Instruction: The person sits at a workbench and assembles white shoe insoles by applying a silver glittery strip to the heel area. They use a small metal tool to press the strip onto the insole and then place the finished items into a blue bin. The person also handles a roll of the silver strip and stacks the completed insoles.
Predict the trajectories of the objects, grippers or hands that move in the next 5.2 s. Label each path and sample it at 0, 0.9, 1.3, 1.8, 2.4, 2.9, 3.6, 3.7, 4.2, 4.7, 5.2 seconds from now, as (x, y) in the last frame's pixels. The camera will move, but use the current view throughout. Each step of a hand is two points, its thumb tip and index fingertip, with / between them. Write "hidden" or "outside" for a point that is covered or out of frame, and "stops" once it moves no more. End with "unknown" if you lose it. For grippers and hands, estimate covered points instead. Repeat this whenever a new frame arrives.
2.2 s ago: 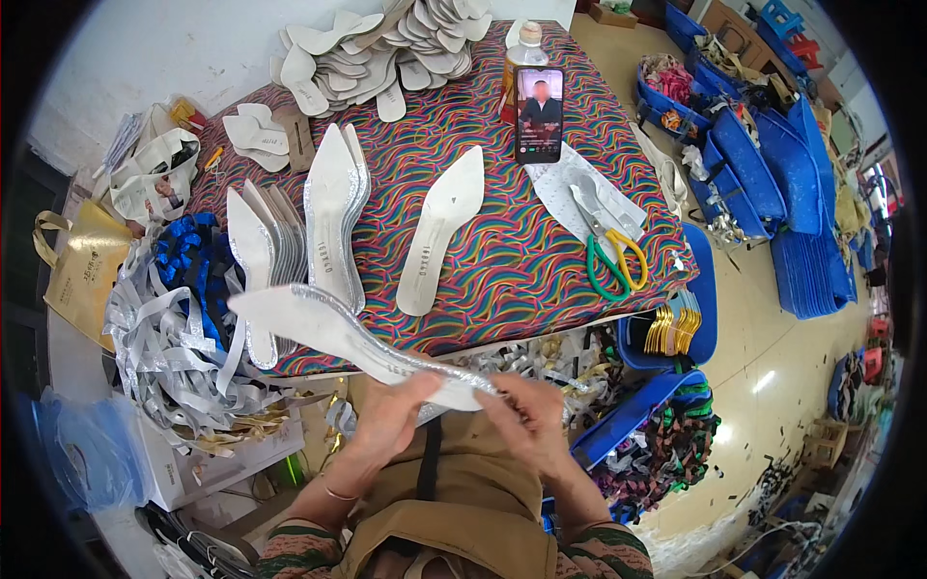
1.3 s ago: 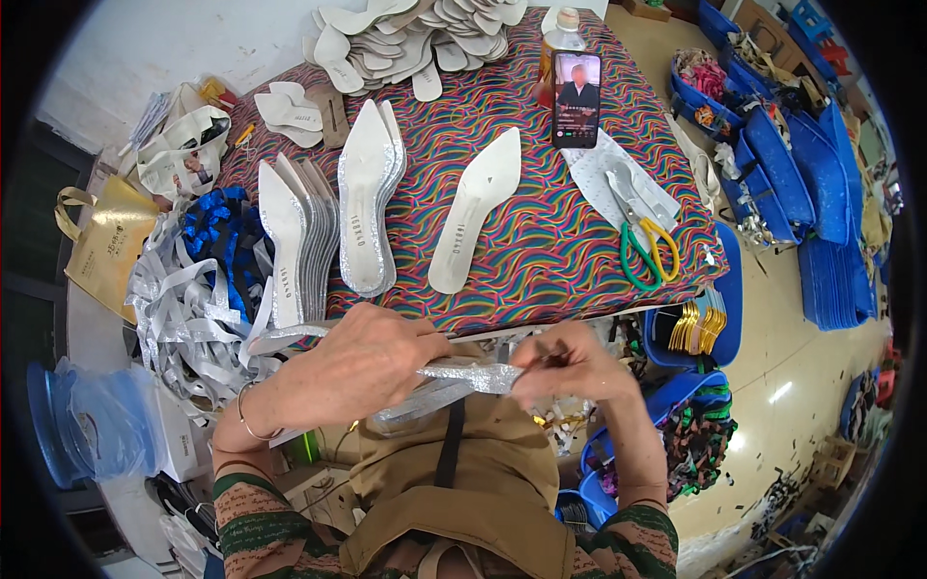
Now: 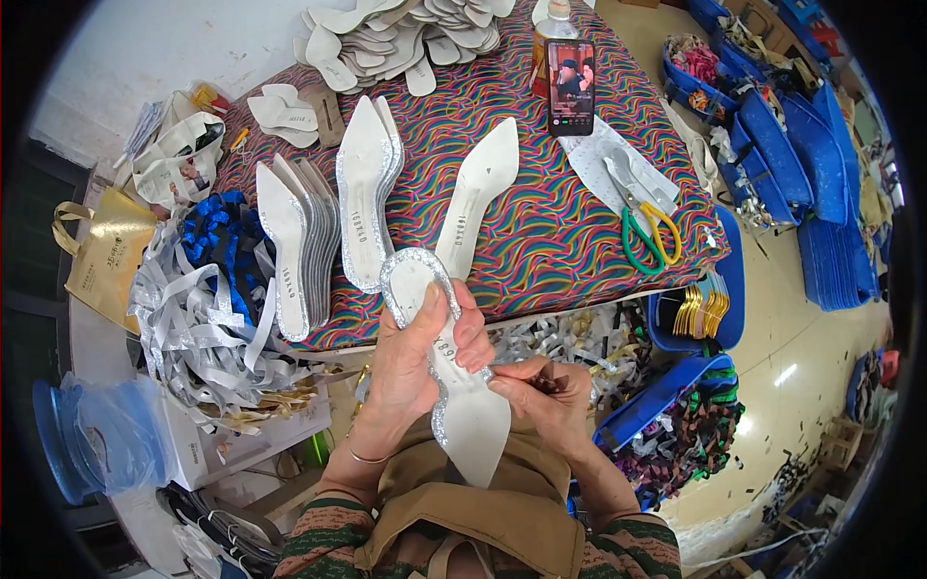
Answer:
white pointed insole: (449, 369) (427, 315) (367, 290) (427, 304) (438, 315) (432, 324) (448, 327) (459, 336) (496, 382) (493, 390) (464, 358)
silver glittery strip: (490, 376) (517, 362) (556, 318) (583, 252) (577, 229) stops
small metal thread snips: (542, 384) (538, 373) hidden hidden hidden (538, 287) (538, 369) hidden hidden hidden (518, 362)
left hand: (424, 289)/(463, 295) (470, 300)/(492, 303) (348, 239)/(367, 249) (402, 255)/(424, 260) (418, 264)/(436, 270) (443, 288)/(463, 291) (495, 326)/(510, 318) (507, 341)/(519, 333) (525, 390)/(531, 388) (484, 337)/(523, 359) (419, 282)/(470, 304)
right hand: (493, 388)/(495, 376) (522, 366)/(519, 350) (681, 334)/(679, 336) (673, 165)/(677, 154) (502, 323)/(492, 307) (547, 288)/(522, 293) (506, 361)/(511, 368) (532, 345)/(534, 349) (519, 303)/(534, 316) (513, 328)/(530, 333) (470, 368)/(492, 338)

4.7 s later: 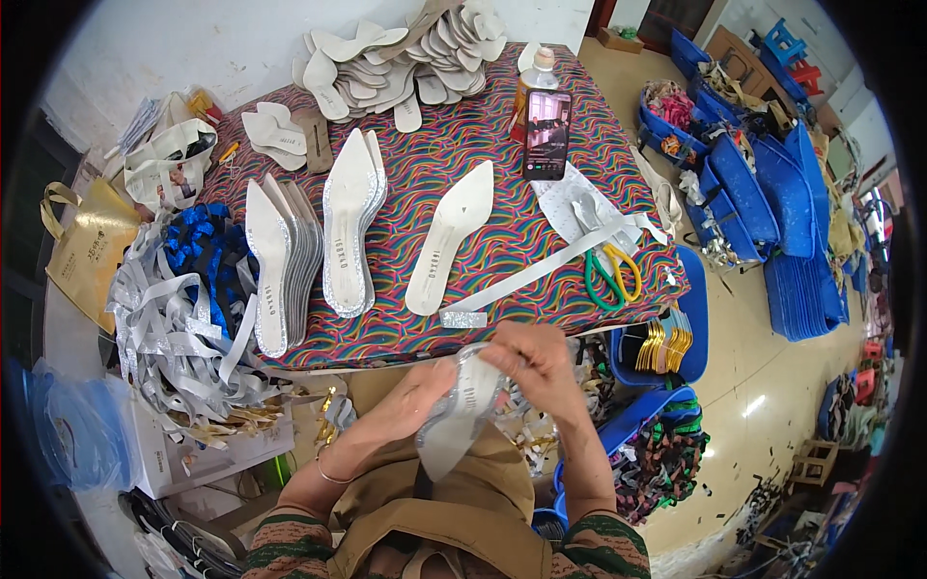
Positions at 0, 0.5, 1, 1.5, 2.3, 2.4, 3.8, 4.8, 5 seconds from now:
white pointed insole: (462, 410) (435, 380) (420, 365) (451, 368) (334, 211) (318, 210) (307, 213) (313, 217) (330, 211)
small metal thread snips: hidden (484, 386) hidden hidden (391, 286) (371, 267) (364, 260) hidden hidden
stack of silver-edged white insoles: (352, 221) (352, 221) (352, 221) (352, 221) (356, 222) (345, 226) (335, 232) (341, 229) (355, 223)
left hand: (455, 361)/(490, 383) (397, 308)/(443, 330) (353, 269)/(450, 282) (411, 346)/(396, 297) (359, 260)/(316, 209) (341, 266)/(309, 214) (332, 282)/(304, 230) (336, 278)/(305, 232) (344, 273)/(310, 226)
right hand: (482, 353)/(497, 359) (440, 391)/(461, 364) (464, 404)/(482, 412) (492, 382)/(504, 397) (387, 290)/(388, 274) (373, 278)/(376, 260) (345, 277)/(358, 280) (335, 264)/(362, 279) (344, 264)/(365, 264)

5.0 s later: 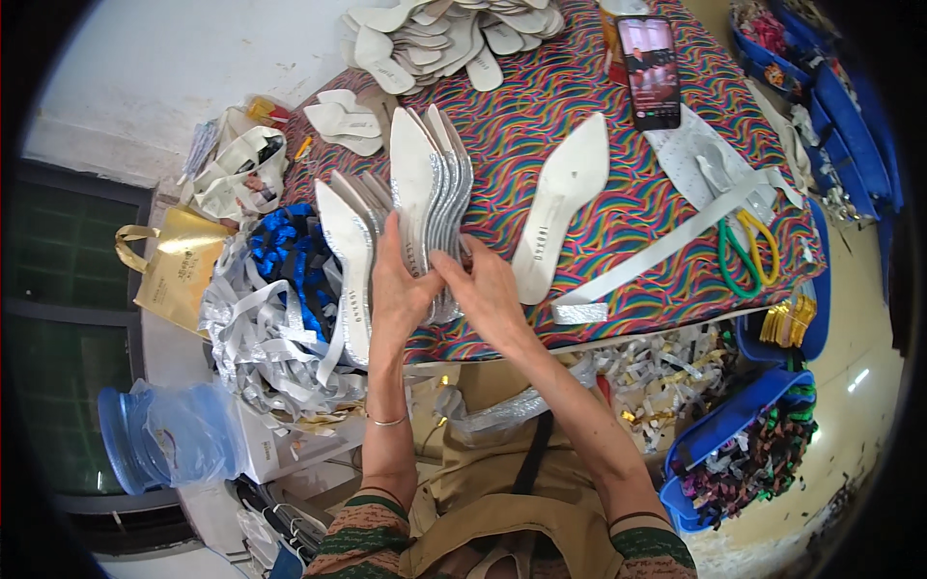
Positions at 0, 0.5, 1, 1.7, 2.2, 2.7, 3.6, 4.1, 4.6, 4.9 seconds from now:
white pointed insole: (410, 200) (422, 215) stops
white pointed insole with small triangle mark: (556, 204) (556, 204) (556, 204) (556, 204) (573, 236) (567, 373) (575, 386) (563, 372) (573, 375) (573, 354)
silver glittery strip: (669, 243) (668, 243) (644, 324) (765, 368) (717, 365) (636, 346) (624, 379) (605, 365) (611, 370) (604, 354)
small metal thread snips: hidden (630, 250) (691, 296) (791, 395) (743, 402) (677, 378) (696, 348) (627, 392) (619, 409) (613, 418)
left hand: (437, 266)/(392, 217) (548, 327)/(546, 277) (533, 295)/(546, 289) (616, 262)/(608, 243) (583, 236)/(570, 212) (576, 366)/(585, 345) (583, 385)/(590, 363) (575, 364)/(588, 341) (585, 358)/(596, 333) (583, 340)/(591, 311)
right hand: (434, 258)/(462, 251) (647, 266)/(644, 236) (680, 357)/(681, 332) (745, 369)/(735, 357) (718, 371)/(716, 350) (639, 354)/(638, 340) (635, 361)/(634, 363) (600, 379)/(590, 376) (593, 398)/(587, 392) (594, 382)/(588, 377)

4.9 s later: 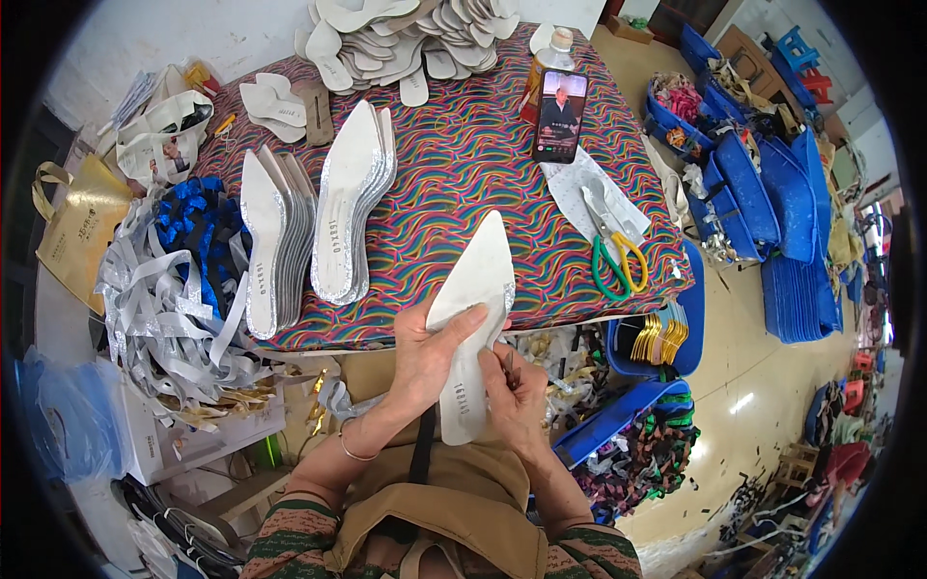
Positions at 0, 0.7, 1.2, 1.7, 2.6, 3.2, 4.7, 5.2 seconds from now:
white pointed insole with small triangle mark: (471, 324) (471, 294) (485, 326) (486, 336) (393, 286) (374, 313) (458, 383) (450, 382)
silver glittery strip: (494, 333) (483, 359) (504, 390) (510, 388) (490, 396) (493, 378) (520, 383) (484, 397)
small metal thread snips: (505, 392) (495, 413) (538, 342) (557, 340) (502, 443) (525, 404) (597, 373) (533, 384)
left hand: (481, 311)/(486, 291) (471, 314)/(487, 324) (495, 361)/(503, 335) (496, 371)/(502, 348) (409, 280)/(428, 271) (454, 358)/(459, 348) (476, 408)/(472, 400) (462, 339)/(483, 311)
right hand: (484, 360)/(477, 357) (479, 385)/(479, 374) (495, 343)/(502, 337) (513, 327)/(514, 337) (489, 412)/(490, 394) (492, 393)/(493, 378) (545, 386)/(549, 373) (480, 386)/(478, 375)

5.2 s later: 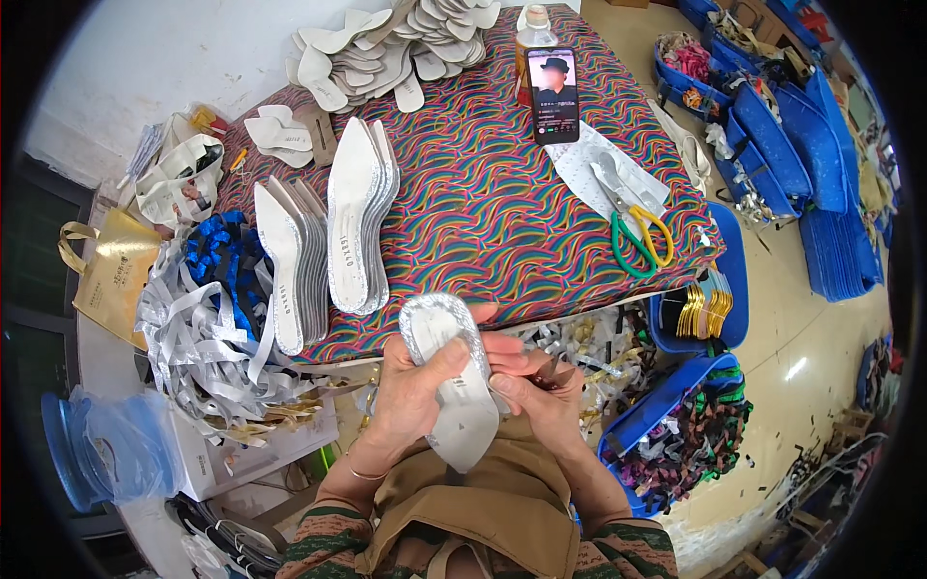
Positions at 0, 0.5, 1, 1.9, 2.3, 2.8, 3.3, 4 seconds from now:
white pointed insole with small triangle mark: (455, 382) (451, 374) (436, 338) (435, 277) (452, 280) (445, 288) (453, 302) (447, 305)
silver glittery strip: (501, 394) (492, 380) (509, 352) (550, 286) (571, 256) (503, 256) (508, 259) (516, 256)
small metal thread snips: (550, 376) (531, 392) (540, 370) (641, 297) (703, 236) (544, 298) (552, 287) (564, 272)
left hand: (463, 338)/(488, 307) (430, 301)/(460, 297) (475, 332)/(493, 321) (433, 230)/(445, 236) (435, 232)/(446, 234) (433, 227)/(445, 228) (422, 239)/(437, 242) (461, 268)/(471, 258)
right hand: (497, 382)/(494, 372) (490, 387)/(492, 378) (504, 372)/(506, 350) (612, 310)/(605, 298) (670, 241)/(666, 239) (558, 298)/(540, 287) (512, 296)/(500, 290) (542, 268)/(532, 288)

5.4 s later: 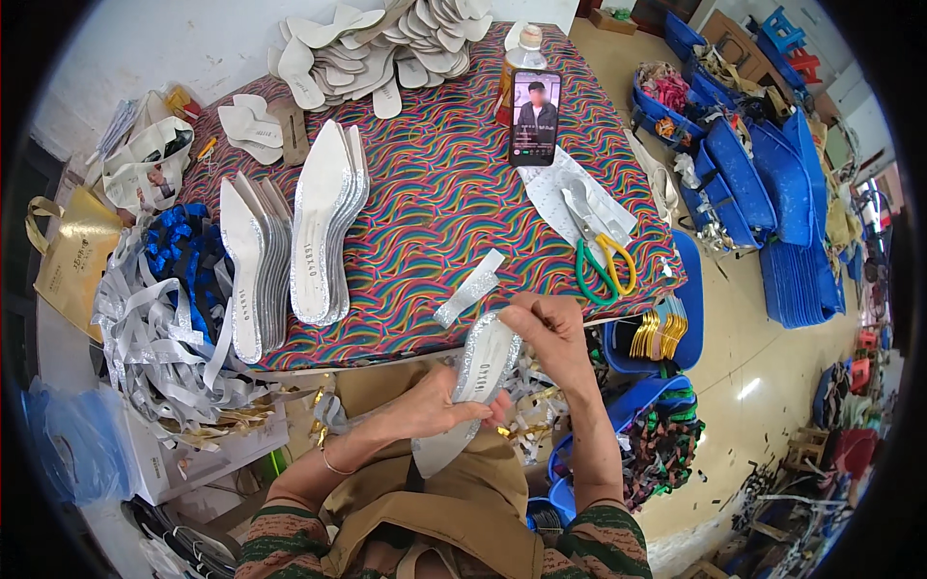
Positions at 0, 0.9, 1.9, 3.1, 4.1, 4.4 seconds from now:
white pointed insole with small triangle mark: (471, 391) (461, 411) (410, 337) (444, 379) (310, 219) (321, 216)
silver glittery strip: (469, 288) (469, 288) (469, 288) (469, 288) (474, 282) (595, 301)
small metal thread snips: hidden hidden (485, 377) (514, 423) hidden hidden
left hand: (488, 409)/(503, 399) (458, 348)/(495, 393) (390, 253)/(401, 306) (417, 281)/(467, 302) (296, 237)/(292, 210) (316, 235)/(294, 200)
right hand: (504, 315)/(508, 328) (473, 361)/(486, 361) (461, 393)/(461, 386) (473, 431)/(487, 432) (451, 318)/(451, 294) (568, 311)/(584, 297)

